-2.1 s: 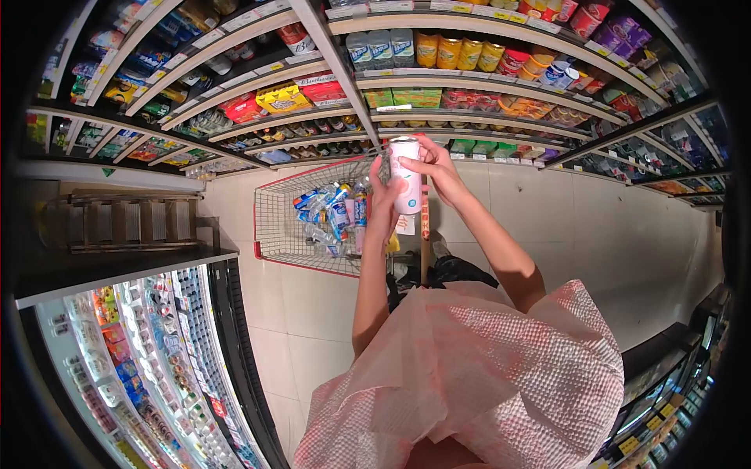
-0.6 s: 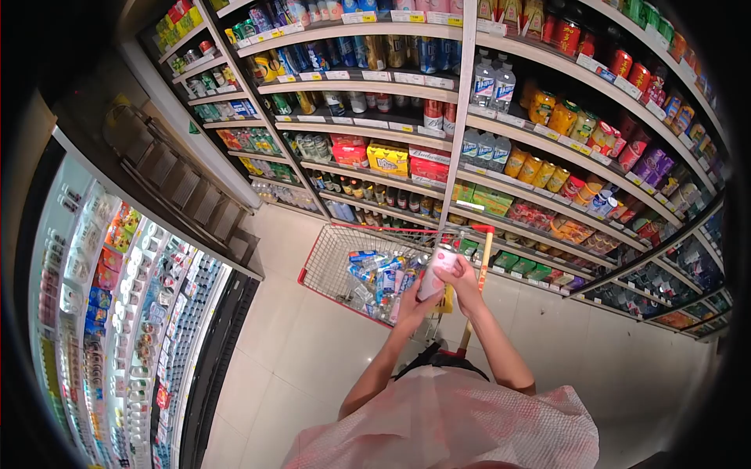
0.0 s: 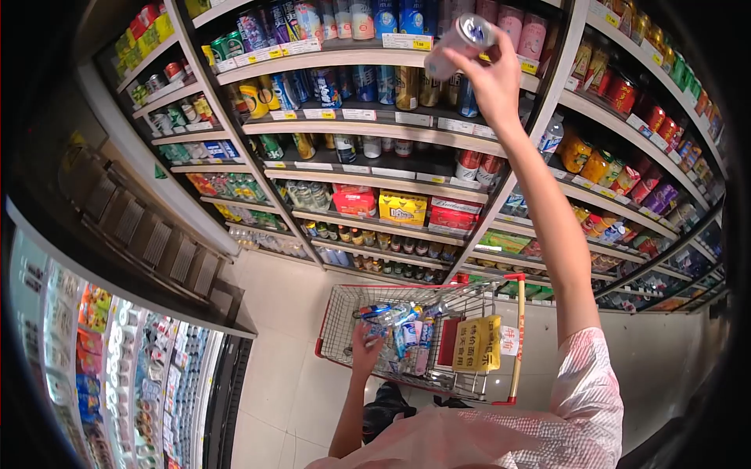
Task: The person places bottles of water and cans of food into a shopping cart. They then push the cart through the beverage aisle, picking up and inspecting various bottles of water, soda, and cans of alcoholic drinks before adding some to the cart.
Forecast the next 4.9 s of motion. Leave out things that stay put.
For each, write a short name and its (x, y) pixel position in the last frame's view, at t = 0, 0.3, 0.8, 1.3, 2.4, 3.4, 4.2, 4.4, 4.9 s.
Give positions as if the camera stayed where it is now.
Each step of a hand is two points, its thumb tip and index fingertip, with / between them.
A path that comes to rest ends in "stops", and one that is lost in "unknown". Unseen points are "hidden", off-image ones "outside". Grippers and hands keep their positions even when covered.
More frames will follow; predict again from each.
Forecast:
pink drink can: (458, 47) (427, 9) (434, 27) hidden hidden hidden hidden hidden (434, 17)
pink drink can: hidden hidden (428, 173) hidden (352, 384) (343, 382) (346, 352) (349, 323) (349, 172)
clear water bottle with blue label: (379, 349) (379, 349) (379, 349) (379, 349) (379, 349) (379, 349) (405, 331) (429, 314) (504, 291)
left hand: (383, 341)/(364, 324) (344, 355)/(338, 345) (330, 345)/(326, 336) unknown
right hand: (448, 57)/(471, 34) (426, 7)/outside (429, 21)/(463, 6) unknown

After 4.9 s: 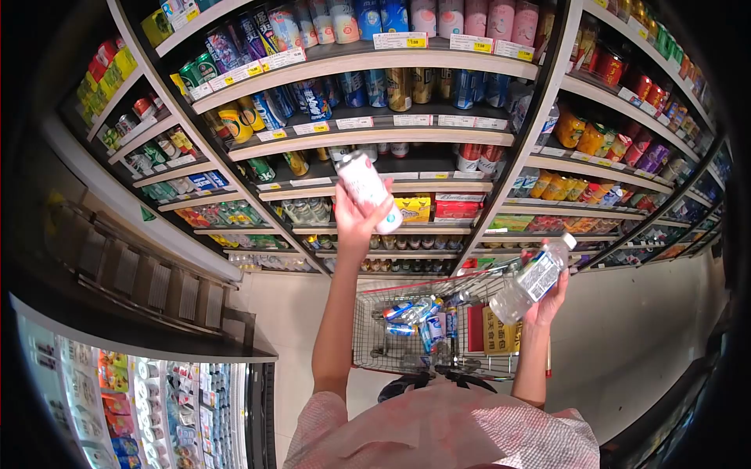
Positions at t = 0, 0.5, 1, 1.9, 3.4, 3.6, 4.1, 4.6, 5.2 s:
pink drink can: (368, 192) (385, 65) (409, 65) outside hidden hidden hidden hidden (451, 13)
pink drink can: (445, 331) (445, 331) (445, 331) (445, 331) (445, 331) (443, 310) (442, 315) (462, 306) (451, 274)
clear water bottle with blue label: (532, 279) (504, 333) (495, 351) (497, 347) (483, 368) (480, 368) (479, 369) (473, 330) (479, 326)
left hand: (391, 204)/(365, 174) (409, 75)/(363, 53) (425, 75)/(379, 52) (452, 11)/outside (436, 322)/(431, 313) (444, 310)/(441, 300) (451, 319)/(438, 298) (449, 283)/(475, 300) (461, 274)/(459, 268)
right hand: (563, 273)/(561, 245) (528, 314)/(511, 307) (501, 332)/(491, 334) (509, 327)/(499, 329) (474, 357)/(481, 348) (472, 359)/(480, 349) (472, 360)/(478, 349) (480, 339)/(471, 316) (484, 343)/(479, 308)

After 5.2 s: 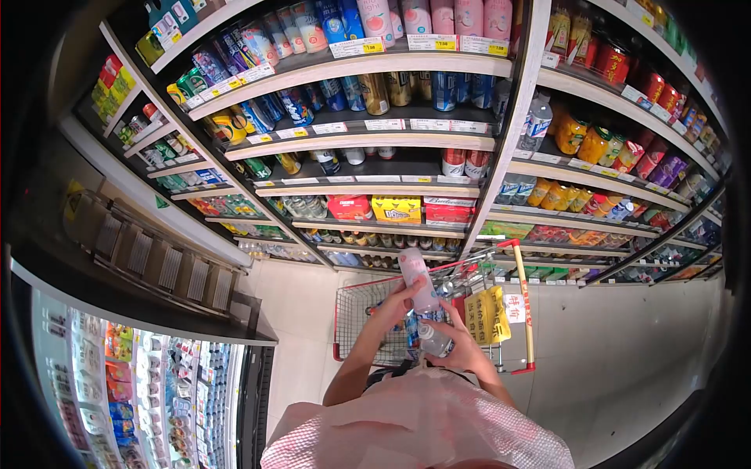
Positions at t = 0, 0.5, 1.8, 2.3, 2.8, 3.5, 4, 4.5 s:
pink drink can: (417, 281) (406, 82) hidden hidden hidden hidden hidden (399, 17)
clear water bottle with blue label: (435, 339) (454, 348) (474, 337) (472, 345) (478, 350) (474, 352) stops
clear water bottle with blue label: (402, 302) (402, 302) (402, 302) (402, 302) (405, 300) (395, 307) (364, 271) (339, 265)
left hand: (419, 284)/(423, 276) (425, 79)/(410, 58) (402, 95)/(370, 68) (389, 328)/(386, 317) (410, 311)/(400, 297) (391, 304)/(405, 299) (373, 282)/(363, 247) (344, 270)/(338, 242)
right hand: (430, 357)/(426, 322) (444, 363)/(449, 333) (464, 347)/(474, 325) (467, 340)/(480, 332) (469, 351)/(486, 340) (468, 351)/(486, 342) (465, 354)/(480, 344) (463, 357)/(483, 345)

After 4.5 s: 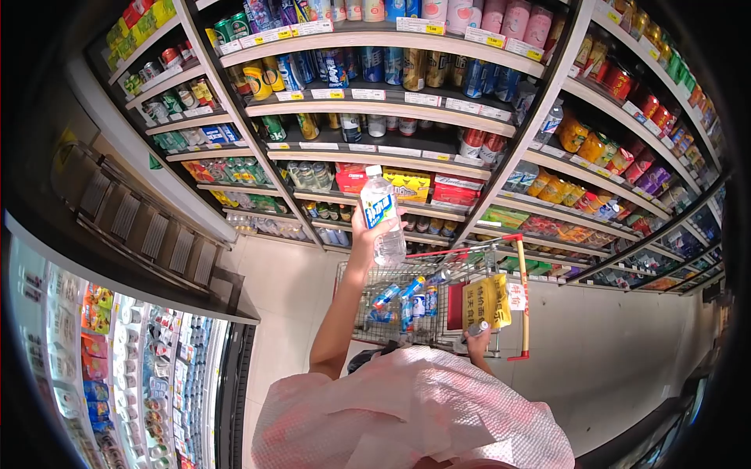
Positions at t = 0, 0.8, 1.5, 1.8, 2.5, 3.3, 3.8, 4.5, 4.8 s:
clear water bottle with blue label: (475, 333) (475, 337) (474, 337) (476, 340) (511, 372) (581, 413) (615, 377) (639, 359) (640, 356)
clear water bottle with blue label: (383, 216) (362, 131) (389, 127) (403, 165) (477, 281) (628, 300) (644, 275) (666, 284) (660, 298)
left hand: (392, 219)/(385, 193) (374, 130)/(359, 106) (401, 128)/(392, 102) (412, 166)/(405, 147) (476, 273)/(469, 253) (629, 297)/(628, 282) (642, 274)/(640, 259) (665, 283)/(661, 270) (657, 294)/(652, 283)
right hand: (464, 333)/(482, 322) (463, 337)/(480, 326) (462, 337)/(479, 327) (463, 341)/(479, 332) (505, 375)/(518, 361) (593, 405)/(593, 400) (623, 372)/(618, 367) (645, 357)/(640, 348) (645, 353)/(639, 345)

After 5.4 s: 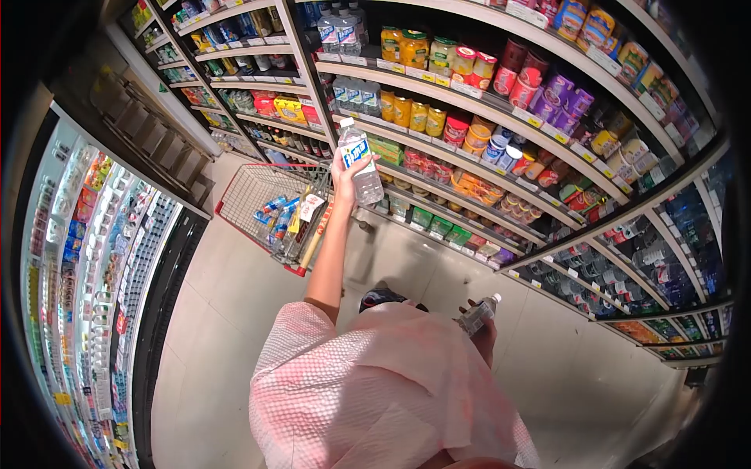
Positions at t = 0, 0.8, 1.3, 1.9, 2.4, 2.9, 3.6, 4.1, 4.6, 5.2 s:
clear water bottle with blue label: (479, 315) (396, 149) (381, 85) (362, 88) (350, 126) (358, 97) (386, 97) hidden hidden hidden
clear water bottle with blue label: (359, 162) (321, 150) (331, 94) (324, 95) (328, 143) (314, 172) (311, 176) (307, 177) (307, 181) (302, 188)
left hand: (367, 157)/(360, 146) (326, 145)/(318, 137) (330, 87)/(329, 82) (320, 85)/(328, 84) (335, 141)/(333, 135) (321, 169)/(318, 159) (318, 171)/(315, 165) (314, 171)/(310, 167) (313, 175)/(310, 172) (310, 184)/(303, 177)
right hand: (485, 318)/(482, 301) (397, 153)/(402, 131) (383, 83)/(382, 68) (356, 80)/(366, 73) (345, 117)/(352, 109) (352, 101)/(364, 87) (382, 90)/(389, 74) (379, 86)/(389, 72) (382, 85)/(391, 74) (385, 84)/(394, 75)

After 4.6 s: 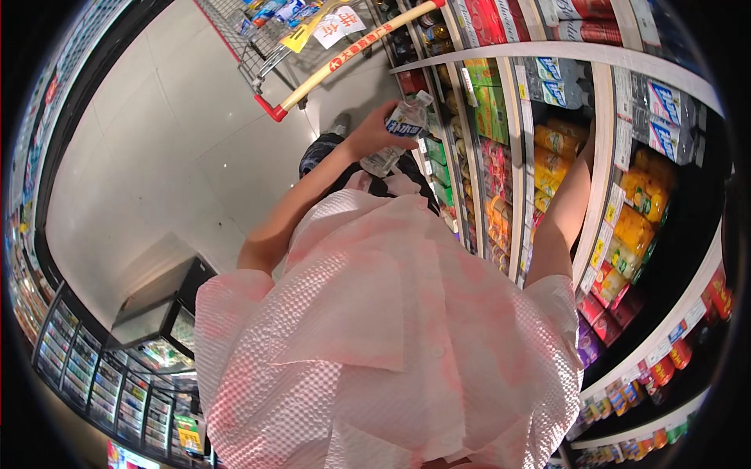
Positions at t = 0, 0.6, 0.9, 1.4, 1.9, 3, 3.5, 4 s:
clear water bottle with blue label: (398, 131) (382, 129) (405, 125) (480, 152) (566, 140) hidden hidden hidden
left hand: (415, 148)/(411, 111) (399, 145)/(397, 107) (422, 144)/(418, 101) (484, 174)/(499, 118) (466, 106)/(477, 72) (330, 122)/(320, 90) (296, 139)/(299, 131) (264, 126)/(264, 132)
right hand: (583, 114)/(600, 118) (585, 117)/(598, 121) (584, 122)/(597, 127) (502, 144)/(510, 122) (560, 146)/(583, 147) (465, 98)/(475, 84) (372, 120)/(371, 97) (368, 131)/(370, 127)

